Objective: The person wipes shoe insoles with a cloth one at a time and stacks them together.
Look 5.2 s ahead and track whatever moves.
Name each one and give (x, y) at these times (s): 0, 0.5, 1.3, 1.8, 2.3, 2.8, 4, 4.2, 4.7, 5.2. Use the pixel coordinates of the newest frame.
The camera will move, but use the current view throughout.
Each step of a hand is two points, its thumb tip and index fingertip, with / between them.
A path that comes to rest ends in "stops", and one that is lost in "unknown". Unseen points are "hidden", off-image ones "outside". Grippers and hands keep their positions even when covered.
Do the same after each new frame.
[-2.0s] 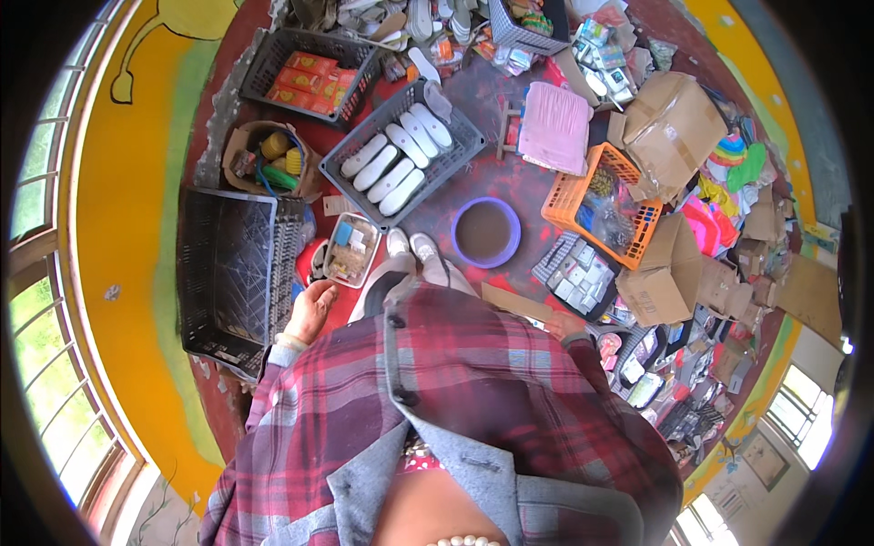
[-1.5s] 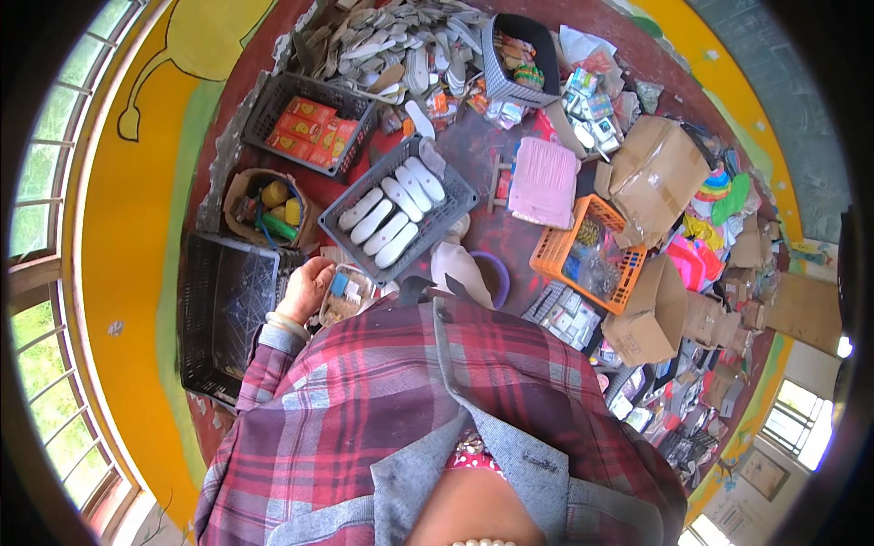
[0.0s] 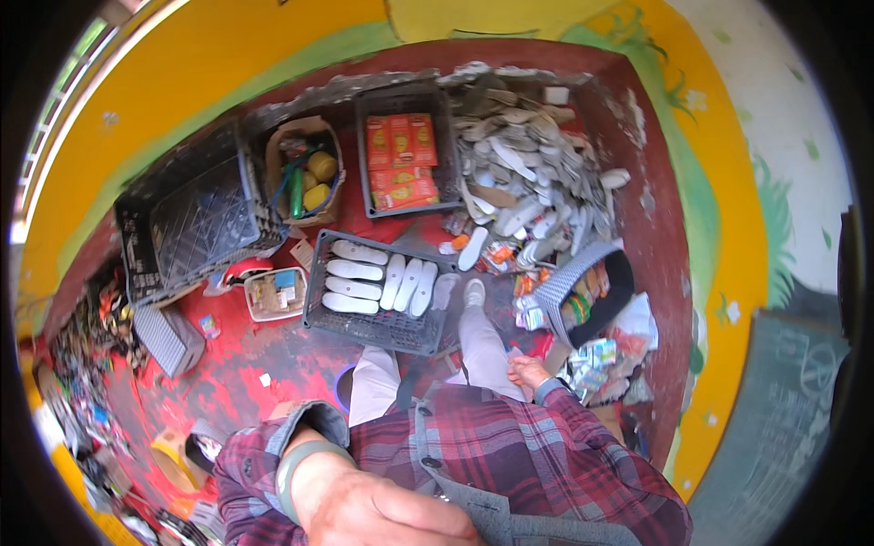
left hand: outside (641, 463)/(641, 439) (483, 406)/(494, 392) (422, 375)/(427, 374) (509, 398)/(512, 397) (550, 434)/(553, 435) (429, 321)/(429, 318) stops
right hand: (511, 365)/(507, 361) (522, 297)/(515, 292) (558, 367)/(558, 364) (446, 302)/(442, 301) (468, 330)/(469, 328) (490, 356)/(486, 354) (501, 204)/(509, 212) (490, 199)/(499, 208) (505, 218)/(513, 217) (520, 242)/(521, 228)

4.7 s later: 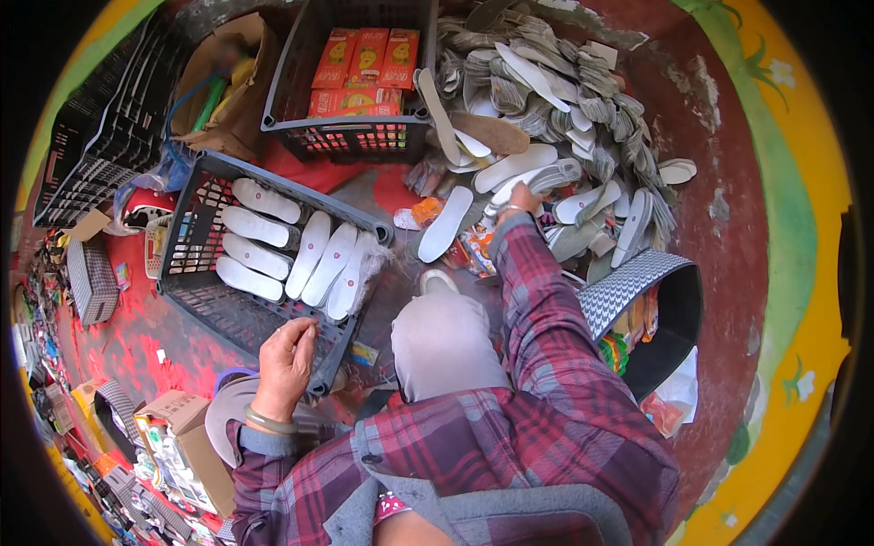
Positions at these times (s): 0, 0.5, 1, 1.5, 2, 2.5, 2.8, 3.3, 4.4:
stack of white insoles: (535, 183) (543, 195) (300, 407) (308, 433) (298, 398) (315, 363) (321, 380) (335, 387) (310, 341)
left hand: (311, 331)/(312, 324) (310, 328)/(309, 320) (259, 417)/(299, 361) (311, 439)/(306, 386) (294, 394)/(295, 349) (317, 364)/(297, 316) (321, 387)/(302, 325) (347, 383)/(325, 334) (237, 357)/(254, 330)
right hand: (517, 183)/(531, 188) (537, 215)/(541, 193) (349, 421)/(318, 375) (316, 381)/(303, 375) (411, 295)/(405, 279) (320, 352)/(320, 313) (324, 334)/(313, 301) (340, 352)/(328, 327) (383, 308)/(365, 277)

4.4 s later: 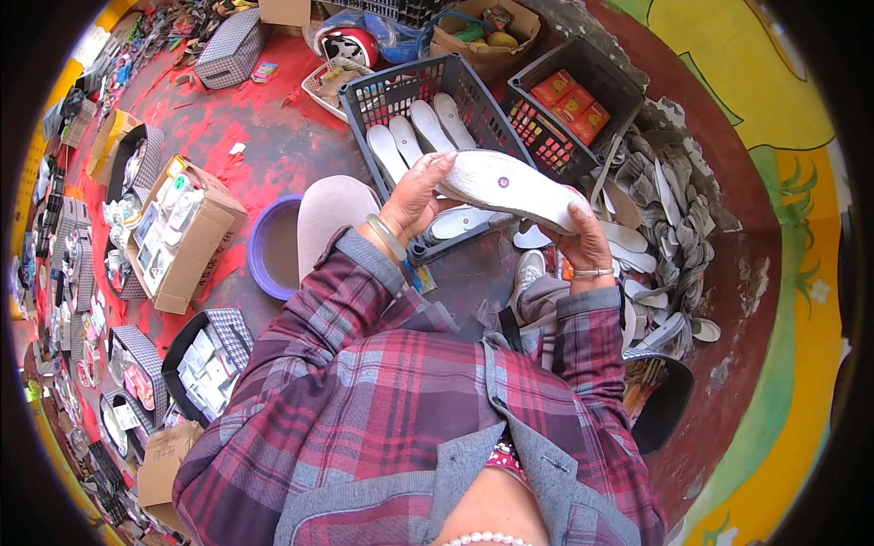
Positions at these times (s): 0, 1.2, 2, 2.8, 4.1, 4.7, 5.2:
stack of white insoles: (511, 188) (507, 193) (462, 173) (491, 259) (457, 189) (437, 171) (446, 158)
left hand: (447, 153)/(459, 157) (457, 167)/(460, 161) (472, 181)/(468, 148) (505, 248)/(522, 248) (443, 162)/(466, 177) (404, 142)/(439, 149) (402, 136)/(445, 135)
right hand: (576, 204)/(563, 189) (568, 195)/(557, 189) (487, 212)/(466, 206) (550, 180)/(523, 183) (583, 176)/(560, 156) (543, 197)/(507, 180) (486, 217)/(490, 184)

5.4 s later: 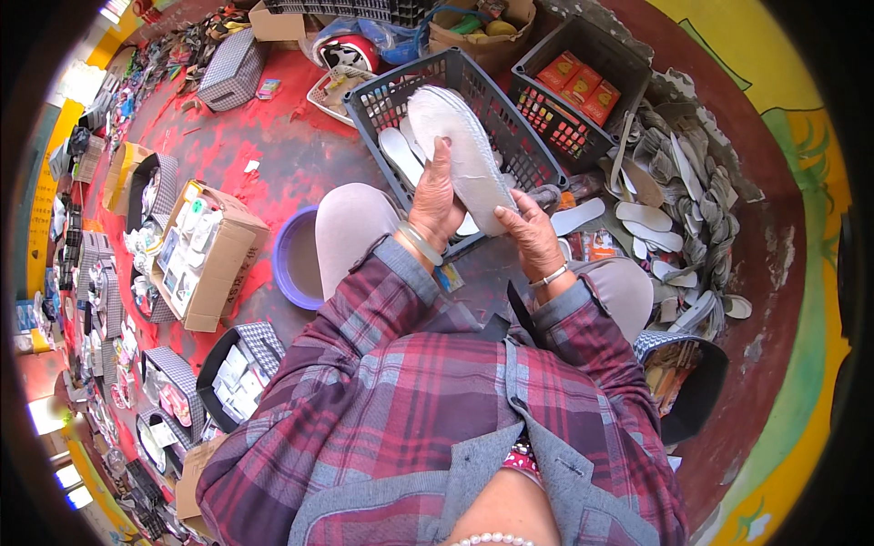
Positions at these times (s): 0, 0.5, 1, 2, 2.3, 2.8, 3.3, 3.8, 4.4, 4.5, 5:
stack of white insoles: (462, 158) (464, 167) (465, 164) (478, 177) (465, 191) (462, 190) (476, 183) (474, 180) (478, 179) (474, 184) (430, 158)
left hand: (431, 140)/(466, 134) (463, 161)/(469, 132) (475, 175)/(469, 131) (477, 176)/(483, 138) (435, 145)/(444, 99) (436, 151)/(440, 110) (482, 178)/(486, 159) (471, 164)/(482, 151) (464, 156)/(477, 152) (456, 160)/(475, 160) (398, 128)/(422, 123)
right hand: (499, 207)/(495, 189) (506, 213)/(487, 206) (507, 217)/(490, 207) (508, 220)/(490, 207) (513, 231)/(477, 221) (506, 225)/(480, 220) (500, 213)/(490, 213) (502, 218)/(490, 209) (492, 222)/(496, 207) (482, 228)/(493, 211) (558, 187)/(564, 187)

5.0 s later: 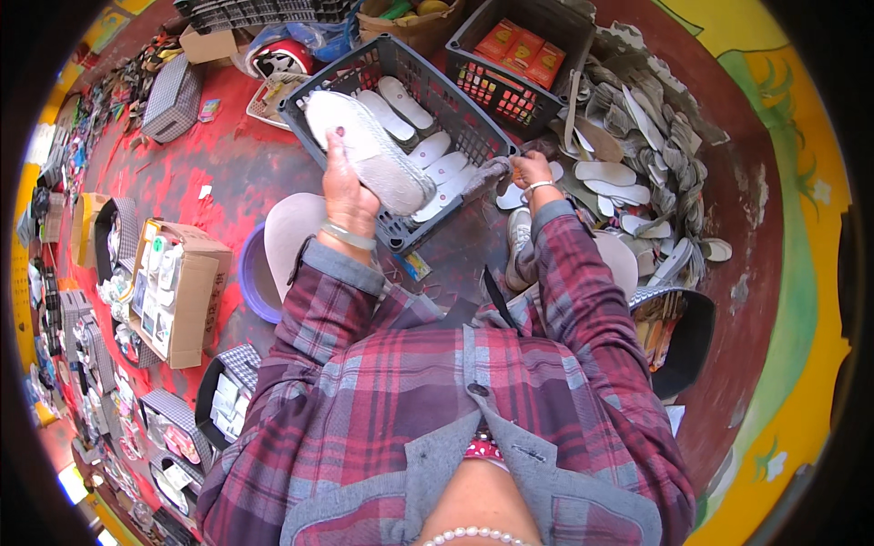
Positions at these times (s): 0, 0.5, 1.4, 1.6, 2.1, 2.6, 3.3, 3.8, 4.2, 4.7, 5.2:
stack of white insoles: (369, 153) (388, 152) (452, 134) (437, 131) (347, 103) (370, 102) (360, 111) (405, 83) (458, 140) (459, 152) (469, 139)
gray cloth: (489, 175) (506, 142) (479, 34) (462, 45) (442, 137) (370, 109) (451, 101) (422, 124) (493, 63) (480, 127) (489, 118)
left hand: (330, 128)/(356, 118) (348, 125)/(382, 118) (441, 102)/(464, 115) (417, 94)/(443, 104) (304, 84)/(330, 72) (345, 95)/(380, 82) (313, 97)/(338, 82) (385, 83)/(418, 76) (466, 115)/(479, 116) (472, 164)/(454, 146) (476, 155)/(456, 132)
right hand: (511, 157)/(519, 156) (528, 127)/(515, 119) (485, 47)/(467, 42) (455, 79)/(444, 59) (501, 109)/(462, 113) (390, 168)/(371, 150) (523, 69)/(491, 62) (409, 169)/(392, 152) (499, 57)/(485, 46) (471, 103)/(480, 116) (495, 88)/(501, 101)

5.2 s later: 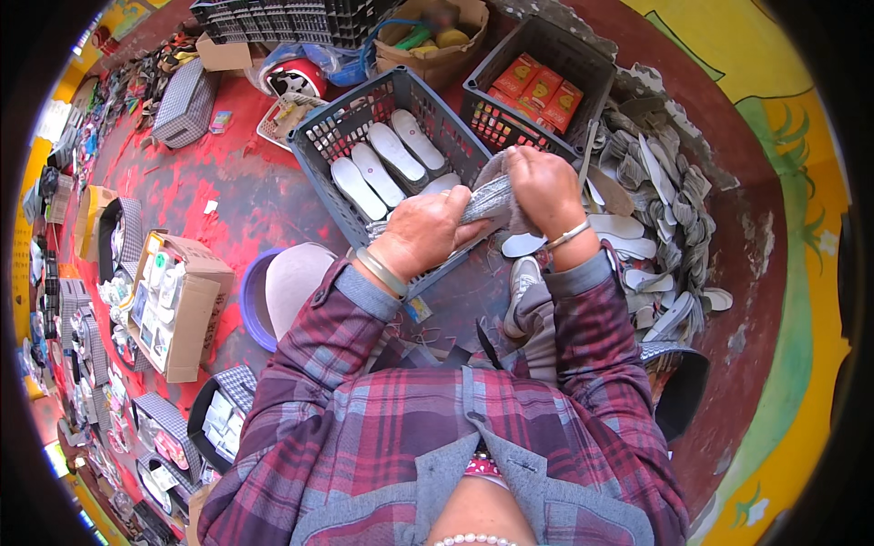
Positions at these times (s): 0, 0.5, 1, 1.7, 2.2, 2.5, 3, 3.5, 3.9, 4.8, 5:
stack of white insoles: (478, 207) (466, 170) (478, 197) (388, 141) (440, 157) (471, 210) (445, 174) (466, 207) (467, 201) (485, 198) (472, 172)
gray cloth: (500, 184) (556, 162) (525, 158) (461, 200) (438, 201) (520, 133) (468, 136) (496, 138) (511, 127) (578, 141) (623, 166)
left hand: (483, 225)/(465, 199) (458, 187)/(436, 165) (468, 198)/(446, 168) (353, 133)/(379, 117) (405, 144)/(446, 139) (455, 173)/(484, 178) (413, 151)/(449, 147) (443, 169)/(474, 171) (442, 162)/(470, 164) (455, 184)/(475, 168) (453, 194)/(458, 151)
right hand: (509, 153)/(514, 165) (591, 129)/(563, 122) (524, 164)/(510, 144) (493, 162)/(472, 147) (443, 226)/(433, 209) (514, 151)/(518, 132) (457, 194)/(454, 183) (497, 165)/(492, 153) (518, 135)/(518, 122) (598, 119)/(595, 108) (659, 136)/(641, 108)

